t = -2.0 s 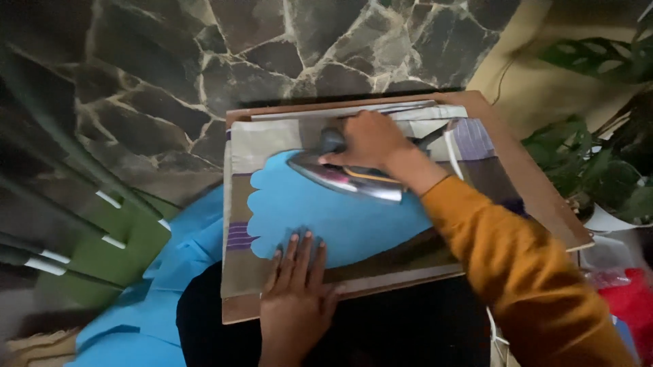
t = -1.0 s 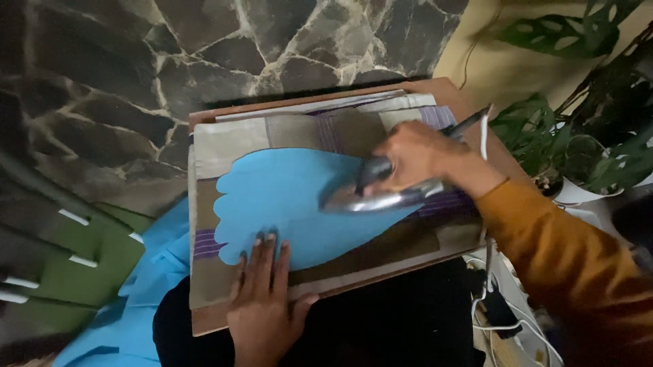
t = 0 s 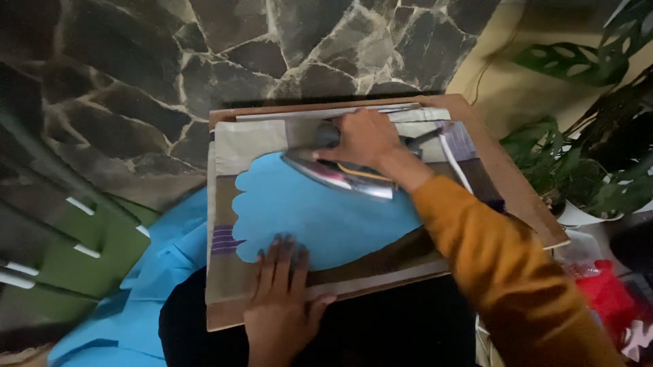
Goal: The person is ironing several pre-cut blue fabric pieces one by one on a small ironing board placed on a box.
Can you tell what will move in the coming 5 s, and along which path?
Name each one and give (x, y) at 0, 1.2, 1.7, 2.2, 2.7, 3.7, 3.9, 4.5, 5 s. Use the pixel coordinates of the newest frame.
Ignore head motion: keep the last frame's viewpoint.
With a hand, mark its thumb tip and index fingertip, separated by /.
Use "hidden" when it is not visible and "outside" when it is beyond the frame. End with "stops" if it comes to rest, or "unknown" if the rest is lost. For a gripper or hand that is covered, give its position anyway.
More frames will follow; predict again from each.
clothes iron: (344, 166) (282, 214) (257, 242) (339, 238) (327, 170) (407, 139) (417, 135) (442, 126) (442, 126)
blue petal-shaped fabric piece: (318, 214) (318, 214) (318, 214) (318, 214) (318, 214) (320, 215) (321, 214) (326, 167) (351, 168)
left hand: (335, 292)/(306, 251) (282, 304)/(269, 274) (222, 316)/(210, 307) (258, 279)/(242, 255) (306, 255)/(291, 220) (268, 181)/(265, 152) (270, 173)/(261, 153) (262, 113)/(261, 101) (271, 225)/(283, 219)
right hand: (318, 157)/(340, 133) (258, 207)/(289, 182) (229, 242)/(246, 201) (318, 240)/(339, 206) (300, 160)/(335, 144) (376, 128)/(405, 109) (384, 132)/(384, 103) (393, 152)/(398, 140) (427, 191)/(413, 184)

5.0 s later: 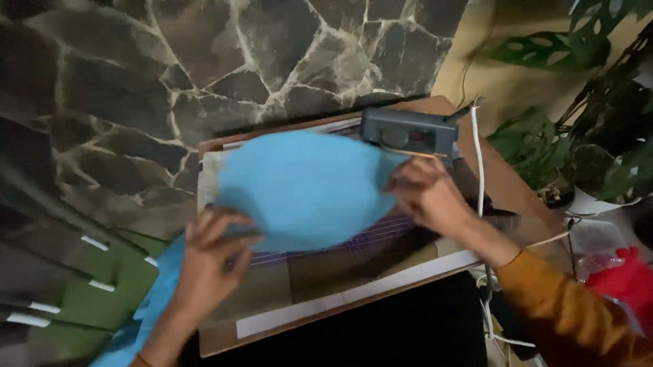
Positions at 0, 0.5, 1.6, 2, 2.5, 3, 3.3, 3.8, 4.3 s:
clothes iron: (406, 137) (391, 146) (276, 239) (285, 248) (348, 227) (246, 224) (243, 228) (318, 229) (264, 178)
blue petal-shaped fabric piece: (306, 190) (317, 223) (272, 240) stops
left hand: (248, 252)/(258, 244) (274, 301)/(277, 281) (308, 334)/(291, 302) (257, 339)/(245, 326) (292, 314)/(278, 288) (297, 310)/(281, 286) (291, 317)/(278, 294) (306, 290)/(280, 259) (317, 292)/(283, 256)
right hand: (403, 199)/(387, 193) (403, 150)/(398, 122) (253, 245)/(259, 211) (265, 253)/(263, 221) (343, 223)/(354, 198) (231, 215)/(241, 186) (229, 222)/(239, 193) (314, 219)/(317, 191) (249, 170)/(261, 143)

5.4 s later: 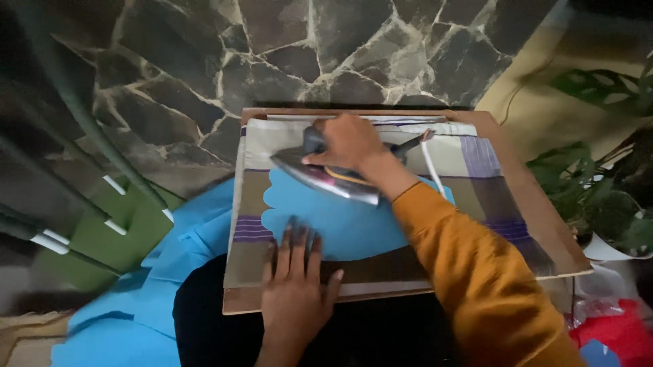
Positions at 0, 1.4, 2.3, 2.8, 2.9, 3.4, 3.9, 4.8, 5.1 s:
clothes iron: (329, 169) (376, 241) (371, 227) (323, 169) (325, 170) (415, 180) (427, 228) (444, 162) (440, 159)
blue petal-shaped fabric piece: (345, 216) (345, 216) (345, 216) (345, 216) (345, 216) (345, 216) (345, 216) (384, 214) (390, 210)
left hand: (340, 272)/(316, 236) (297, 274)/(267, 241) (314, 278)/(313, 245) (343, 283)/(330, 249) (344, 283)/(332, 251) (340, 282)/(330, 252) (298, 225)/(285, 202) (289, 196)/(273, 170) (298, 199)/(300, 182)
right hand: (307, 162)/(324, 133) (363, 250)/(368, 212) (350, 229)/(365, 197) (299, 159)/(330, 140) (303, 160)/(331, 138) (396, 165)/(422, 147) (411, 240)/(430, 218) (416, 149)/(443, 135) (415, 147)/(434, 125)

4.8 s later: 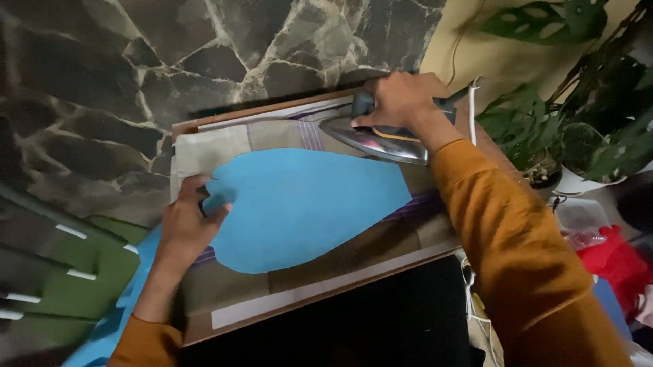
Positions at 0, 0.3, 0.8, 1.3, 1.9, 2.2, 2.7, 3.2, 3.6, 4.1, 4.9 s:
blue petal-shaped fabric piece: (304, 206) (301, 201) (151, 205) outside outside outside outside outside outside outside outside
left hand: (227, 205)/(205, 181) (235, 206)/(234, 188) (93, 256)/(78, 195) outside outside outside outside outside outside outside outside
right hand: (354, 123)/(380, 103) (353, 122)/(369, 95) (281, 193)/(262, 111) (128, 338)/(131, 327) outside outside outside outside outside outside outside

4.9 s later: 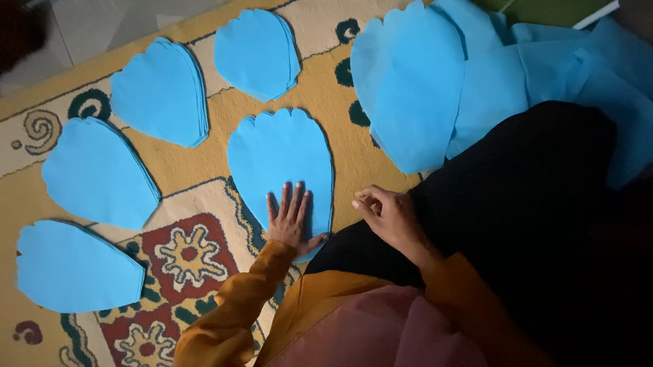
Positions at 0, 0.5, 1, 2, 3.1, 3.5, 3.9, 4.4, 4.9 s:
blue petal-shaped fabric piece: (406, 87) (406, 87) (406, 87) (439, 39) hidden hidden hidden outside hidden
left hand: (329, 235)/(310, 190) (334, 228)/(322, 190) (335, 199)/(329, 164) outside unknown
right hand: (359, 206)/(358, 197) (359, 203)/(358, 196) (395, 227)/(395, 217) (460, 228)/(451, 225) outside outside outside outside outside

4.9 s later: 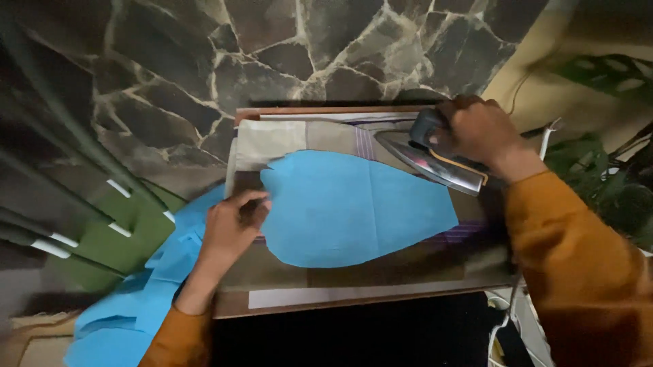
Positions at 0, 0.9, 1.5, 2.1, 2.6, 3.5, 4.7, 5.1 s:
clothes iron: (439, 153) (455, 163) (383, 200) (341, 176) (312, 196) (273, 231) (377, 226) (323, 167)
blue petal-shaped fabric piece: (352, 208) (326, 194) stops
left hand: (270, 208)/(268, 198) (281, 193)/(283, 158) (281, 193)/(282, 156) (271, 203)/(259, 168) (270, 250)/(272, 230) (264, 277)/(259, 279) (298, 253)/(275, 210) (303, 245)/(284, 213)
right hand: (435, 139)/(444, 112) (471, 156)/(502, 129) (374, 211)/(390, 181) (313, 167)/(341, 151) (296, 182)/(331, 174) (257, 220)/(277, 190) (370, 229)/(380, 196) (302, 152)/(334, 135)

